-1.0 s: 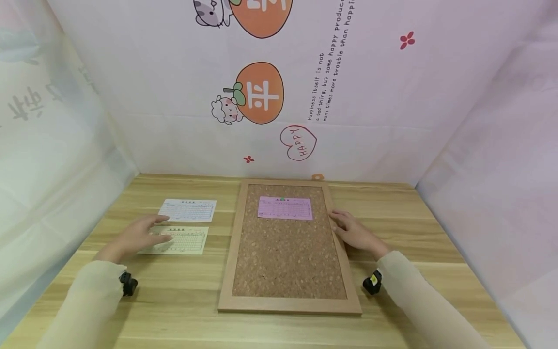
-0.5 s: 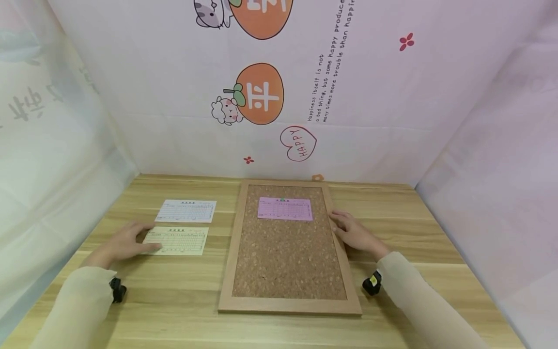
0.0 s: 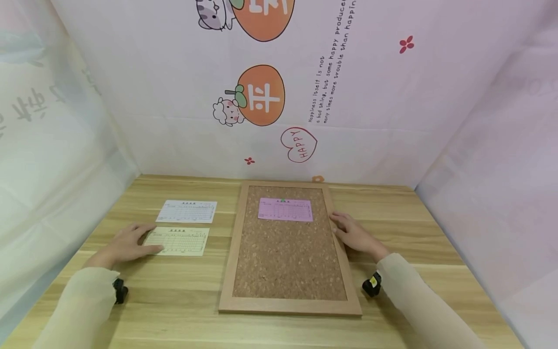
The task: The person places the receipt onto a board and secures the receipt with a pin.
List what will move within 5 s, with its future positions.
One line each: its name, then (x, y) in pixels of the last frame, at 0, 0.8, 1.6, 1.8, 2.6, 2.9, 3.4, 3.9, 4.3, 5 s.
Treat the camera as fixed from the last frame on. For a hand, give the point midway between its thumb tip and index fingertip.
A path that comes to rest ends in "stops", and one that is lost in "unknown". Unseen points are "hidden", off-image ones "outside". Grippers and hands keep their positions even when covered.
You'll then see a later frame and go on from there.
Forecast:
yellow receipt: (176, 241) (177, 242) (178, 241) (177, 240) (177, 237) (178, 235) (182, 231) (192, 226) (206, 224) (227, 223)
left hand: (163, 237) (167, 237) (165, 234) (165, 232) (161, 227) (162, 224) (164, 219) (175, 217) (190, 215) (210, 215)

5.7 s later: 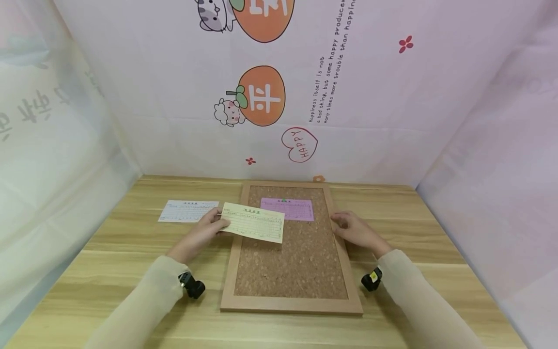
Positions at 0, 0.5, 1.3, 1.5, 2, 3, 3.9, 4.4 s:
yellow receipt: (252, 223) (264, 223) (275, 223) (277, 223) (281, 225) (287, 235) stops
left hand: (235, 218) (248, 218) (259, 219) (261, 219) (261, 217) (266, 228) stops
right hand: (337, 222) (331, 221) (317, 225) (315, 227) (314, 230) (318, 235) stops

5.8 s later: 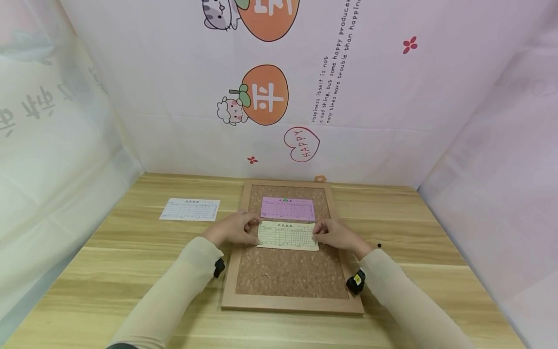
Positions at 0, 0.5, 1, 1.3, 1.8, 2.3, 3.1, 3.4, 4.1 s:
right hand: (319, 236) (319, 236) (319, 236) (324, 234) (340, 227) (359, 223) (385, 240) (387, 242) (385, 244)

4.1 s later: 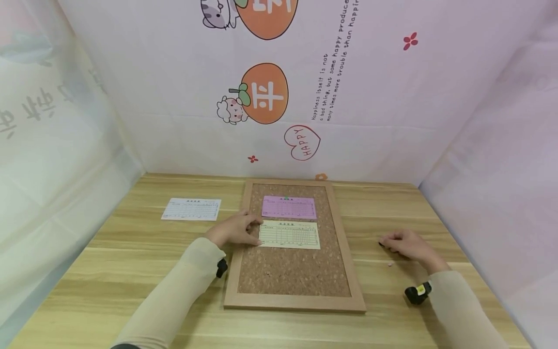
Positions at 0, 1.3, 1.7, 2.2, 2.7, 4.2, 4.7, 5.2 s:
black push pin: (380, 243) (381, 241) (371, 233) (352, 224) (327, 221) (289, 222) stops
right hand: (387, 243) (387, 240) (377, 233) (357, 222) (332, 218) (293, 219) stops

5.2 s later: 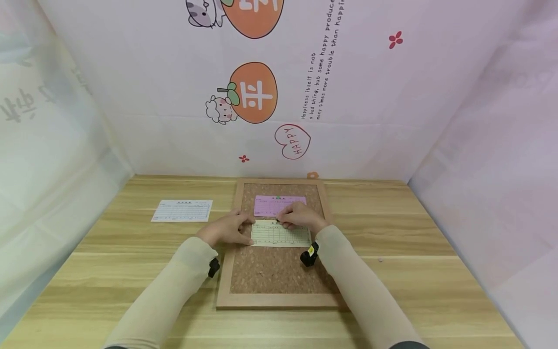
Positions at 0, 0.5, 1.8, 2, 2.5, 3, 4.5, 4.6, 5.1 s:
right hand: (283, 219) (283, 219) (283, 220) (284, 220) (284, 222) (284, 220) (317, 224) (320, 226) (330, 229)

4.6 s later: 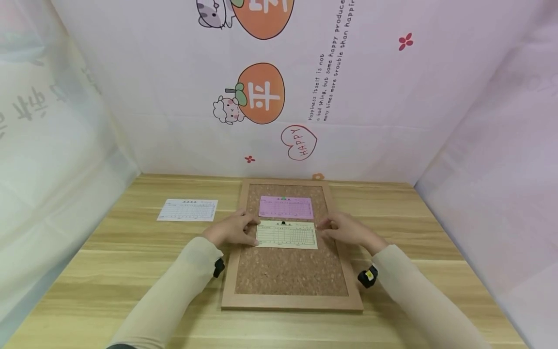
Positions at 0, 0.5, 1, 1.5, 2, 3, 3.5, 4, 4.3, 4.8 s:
left hand: (265, 233) (265, 233) (265, 233) (263, 229) (229, 209) (182, 202) (175, 209) stops
right hand: (326, 228) (336, 231) stops

